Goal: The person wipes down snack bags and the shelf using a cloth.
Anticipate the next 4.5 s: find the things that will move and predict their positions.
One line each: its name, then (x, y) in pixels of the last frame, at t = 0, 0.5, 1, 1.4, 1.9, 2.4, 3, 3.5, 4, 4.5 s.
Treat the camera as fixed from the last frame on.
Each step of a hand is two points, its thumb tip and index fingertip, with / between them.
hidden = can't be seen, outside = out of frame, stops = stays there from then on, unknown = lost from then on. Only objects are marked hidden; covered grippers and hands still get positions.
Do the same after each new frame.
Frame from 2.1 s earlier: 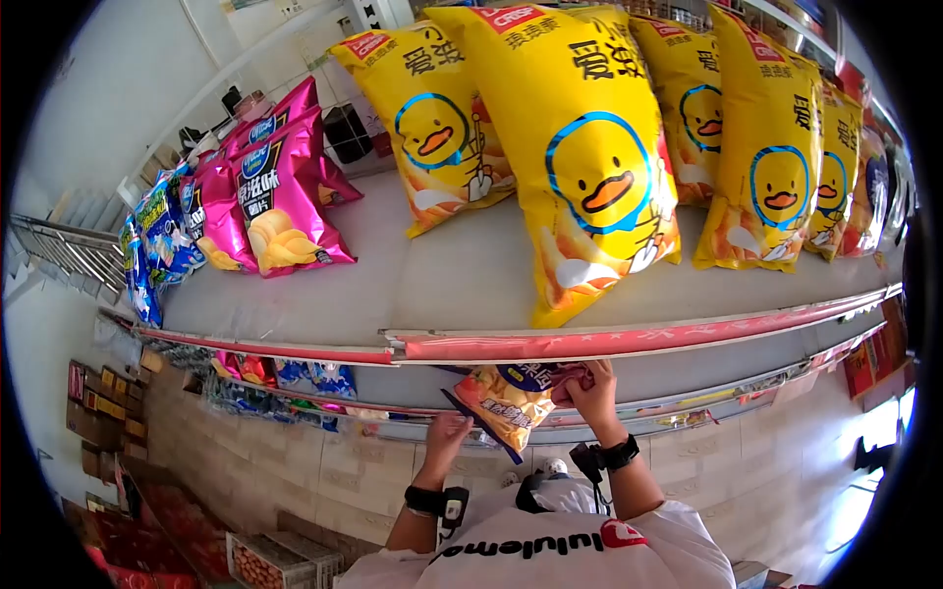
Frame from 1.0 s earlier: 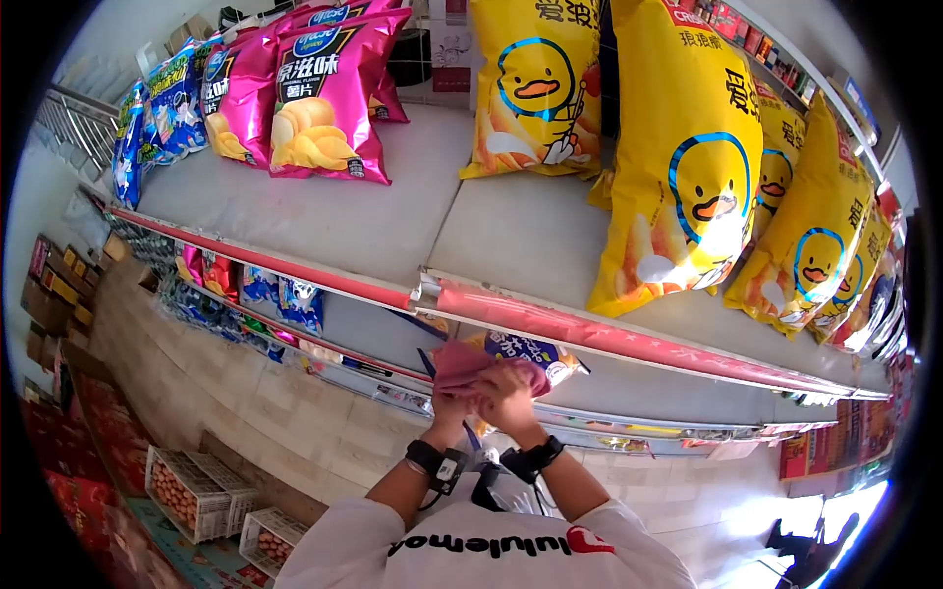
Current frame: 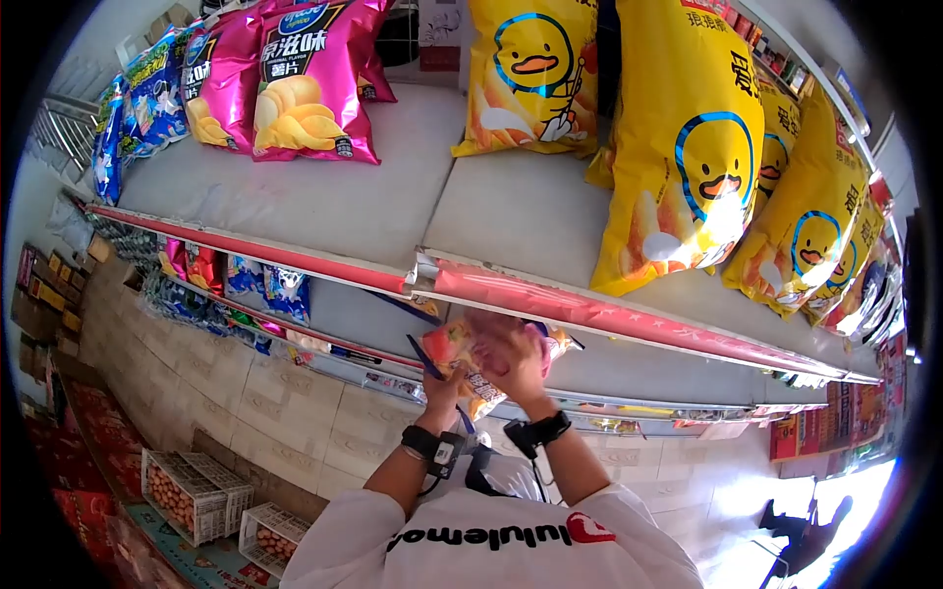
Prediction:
pink cloth: (504, 345) (539, 340) (540, 343) (560, 342) (527, 351) (530, 357) (542, 354) (602, 368) (571, 362) (515, 347)
clear and blue tomato chip bag: (489, 361) (485, 356) (489, 360) (497, 357) (492, 369) (487, 368) (496, 373) (491, 363) (507, 371) (503, 367)
left hand: (464, 364)/(453, 353) (468, 366)/(454, 354) (473, 366)/(456, 349) (476, 375)/(463, 356) (477, 385)/(465, 358) (475, 392)/(458, 363) (481, 397)/(464, 365) (447, 365)/(451, 356) (467, 370)/(479, 367) (457, 383)/(445, 352)
right hand: (484, 366)/(485, 342) (525, 348)/(523, 331) (533, 345)/(533, 330) (560, 332)/(560, 325) (511, 377)/(513, 351) (525, 349)/(532, 333) (540, 357)/(537, 342) (607, 366)/(616, 350) (562, 385)/(565, 365) (507, 364)/(505, 344)

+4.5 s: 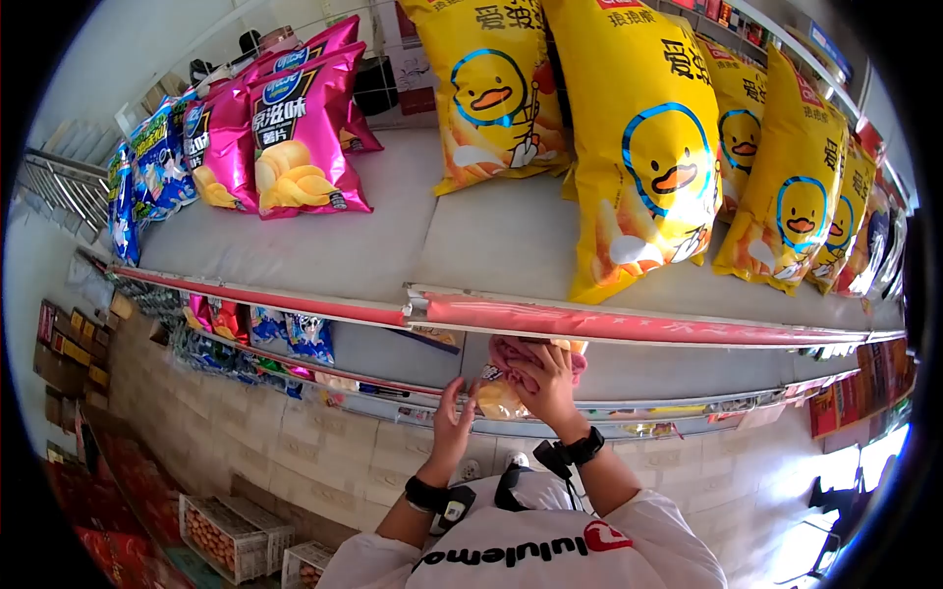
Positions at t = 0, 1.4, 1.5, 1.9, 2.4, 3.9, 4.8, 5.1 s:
pink cloth: (525, 364) (577, 370) (580, 369) (537, 366) (488, 381) (479, 351) (541, 358) (562, 348)
clear and blue tomato chip bag: (516, 384) (516, 373) (511, 376) (490, 384) (488, 375) (472, 380) (481, 369) (484, 373)
left hand: (473, 404)/(460, 377) (491, 395)/(478, 369) (468, 379)/(464, 365) (439, 370)/(461, 370) (468, 394)/(464, 378) (462, 394)/(459, 384) (470, 392)/(466, 383) (461, 397)/(462, 386)
right hand: (519, 381)/(514, 363) (575, 371)/(577, 352) (581, 372)/(582, 353) (530, 390)/(531, 370) (473, 412)/(474, 394) (487, 366)/(484, 356) (532, 325)/(540, 315) (545, 338)/(554, 320)

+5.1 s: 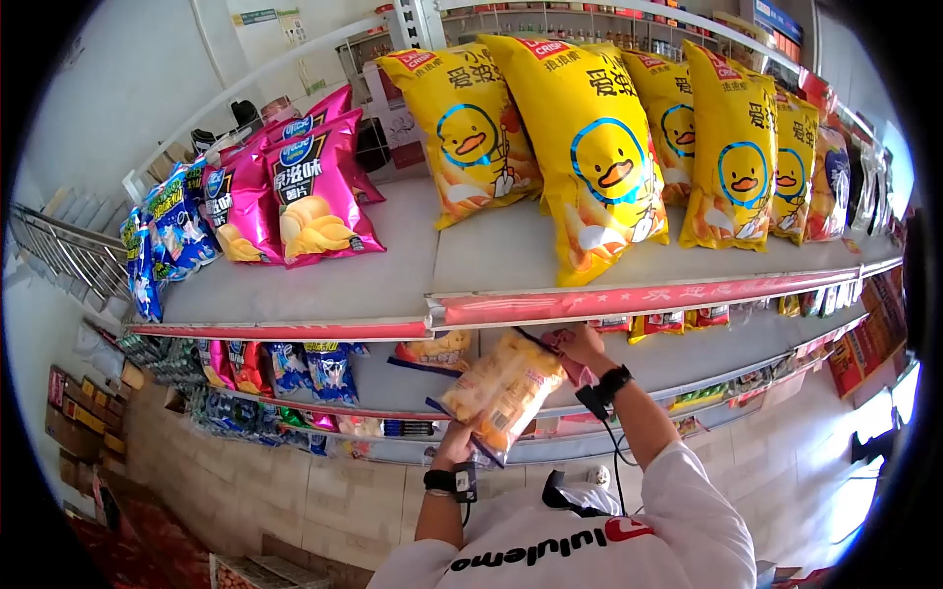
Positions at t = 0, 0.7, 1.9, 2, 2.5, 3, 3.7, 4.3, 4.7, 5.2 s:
pink cloth: (569, 355) (553, 372) (595, 377) (564, 386) (597, 382) (624, 378) (610, 370) (593, 400) (607, 384) (629, 386)
clear and blue tomato chip bag: (501, 389) (529, 411) (541, 403) (538, 397) (540, 408) (515, 396) (567, 386) (546, 385) (535, 359) hidden
left hand: (483, 413)/(482, 406) (509, 436)/(504, 415) (528, 417)/(526, 410) (538, 423)/(534, 411) (523, 424)/(526, 420) (518, 423)/(502, 411) (546, 415)/(538, 389) (533, 390)/(519, 378) (509, 341)/(496, 333) (505, 350)/(494, 344)
right hand: (552, 348)/(557, 332) (556, 377)/(554, 366) (588, 381)/(581, 366) (570, 413)/(559, 398) (584, 363)/(582, 362) (630, 368)/(629, 354) (602, 394)/(601, 373) (588, 405)/(593, 381) (608, 378)/(611, 364) (637, 381)/(639, 369)

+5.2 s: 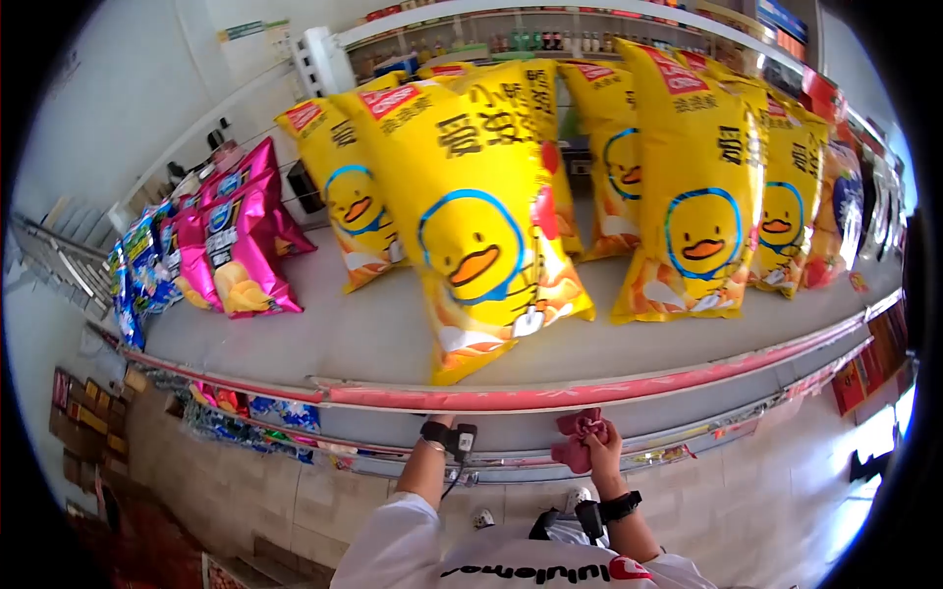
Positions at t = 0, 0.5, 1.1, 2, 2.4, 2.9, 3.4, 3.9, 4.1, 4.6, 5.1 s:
pink cloth: (578, 439) (584, 437) (579, 453) (560, 426) (494, 439) (539, 402) (518, 411) (549, 417) (511, 432) (554, 421) (554, 423)
clear and blue tomato chip bag: (391, 406) (394, 405) (373, 399) (475, 454) (486, 451) (483, 453) (490, 455) (492, 453) (496, 450) stops
left hand: (457, 388)/(448, 381) (381, 402)/(383, 403) (357, 388)/(371, 377) (450, 462)/(456, 453) (476, 463)/(470, 447) (483, 462)/(470, 444) (487, 471)/(474, 454) (484, 470)/(472, 452) (481, 460)/(473, 445) (471, 450)/(469, 437) (472, 445)/(483, 441)
right hand: (587, 435)/(591, 421) (596, 434)/(598, 421) (590, 446)/(592, 434) (561, 439)/(565, 417) (484, 474)/(472, 453) (529, 416)/(529, 401) (507, 419)/(502, 408) (545, 414)/(543, 404) (501, 464)/(495, 454) (544, 430)/(543, 415) (537, 433)/(536, 419)

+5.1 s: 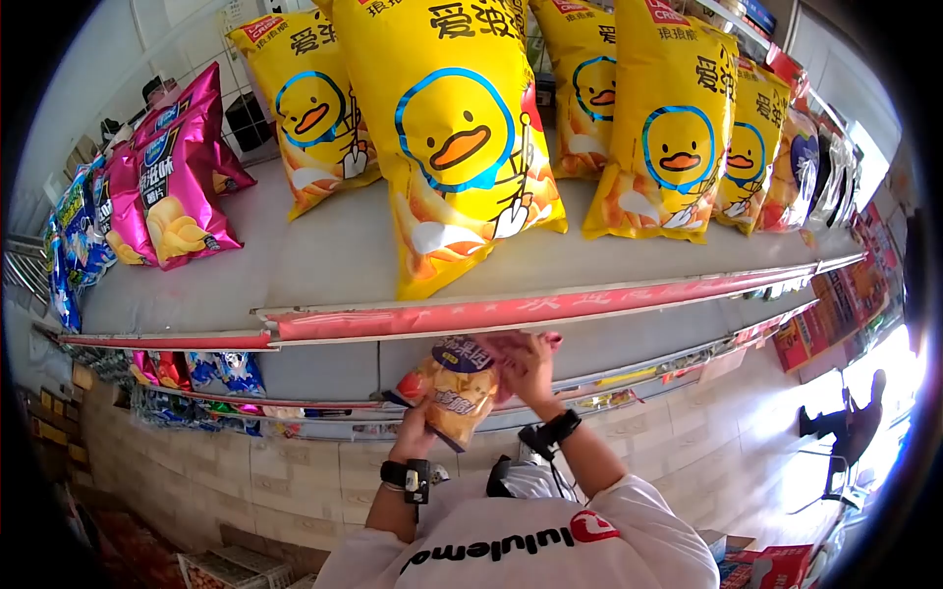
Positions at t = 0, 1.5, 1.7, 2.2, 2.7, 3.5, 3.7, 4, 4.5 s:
pink cloth: (516, 358) (534, 353) (458, 387) (514, 352) (469, 360) (578, 351) (539, 357) (527, 356) (525, 360)
clear and blue tomato chip bag: (454, 386) (458, 363) (474, 361) (469, 375) (466, 378) (476, 376) (465, 378) stops
left hand: (429, 391)/(439, 386) (450, 399)/(423, 364) (451, 407)/(436, 385) (450, 411)/(439, 395) (448, 413)/(436, 397) (449, 413)/(451, 392) (441, 417)/(446, 396) (408, 428)/(411, 407) (443, 402)/(454, 393)
right hand: (499, 369)/(497, 355) (534, 363)/(534, 344) (465, 418)/(453, 403) (504, 350)/(499, 334) (481, 380)/(469, 366) (585, 349)/(589, 337) (547, 369)/(547, 352) (530, 376)/(528, 358) (528, 383)/(527, 364)

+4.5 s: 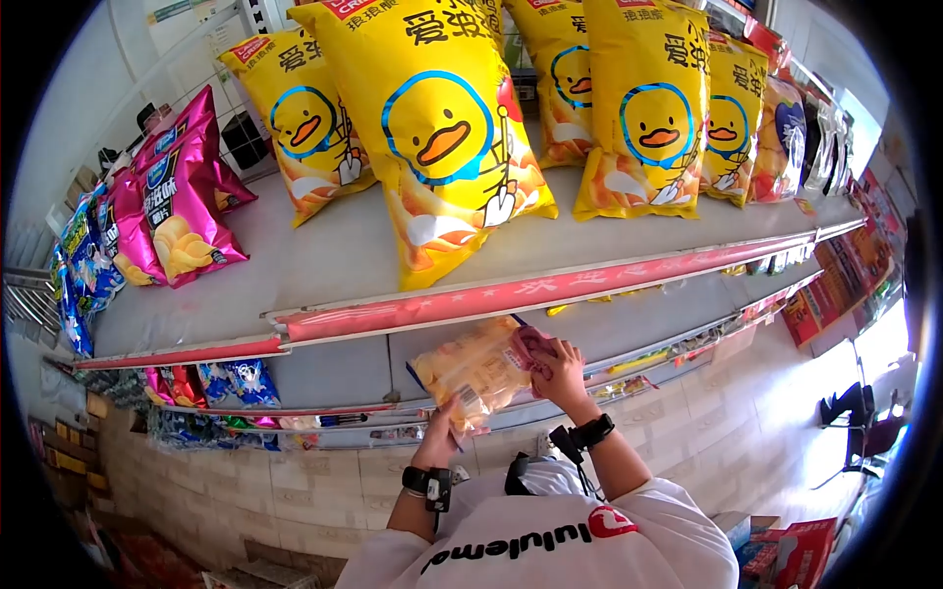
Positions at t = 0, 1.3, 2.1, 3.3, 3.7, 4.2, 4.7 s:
pink cloth: (532, 350) (547, 351) (561, 340) (519, 364) (498, 368) (431, 387) (532, 337)
left hand: (455, 398)/(465, 388) (464, 419)/(461, 401) (460, 417)/(460, 402) (452, 415)/(460, 401) (445, 417)/(451, 401) (452, 426)/(442, 399) (456, 431)/(445, 407)
right hand: (537, 373)/(534, 354) (551, 359)/(542, 347) (567, 349)/(570, 322) (501, 396)/(497, 363) (489, 395)/(487, 378) (433, 428)/(423, 415) (535, 351)/(534, 338)

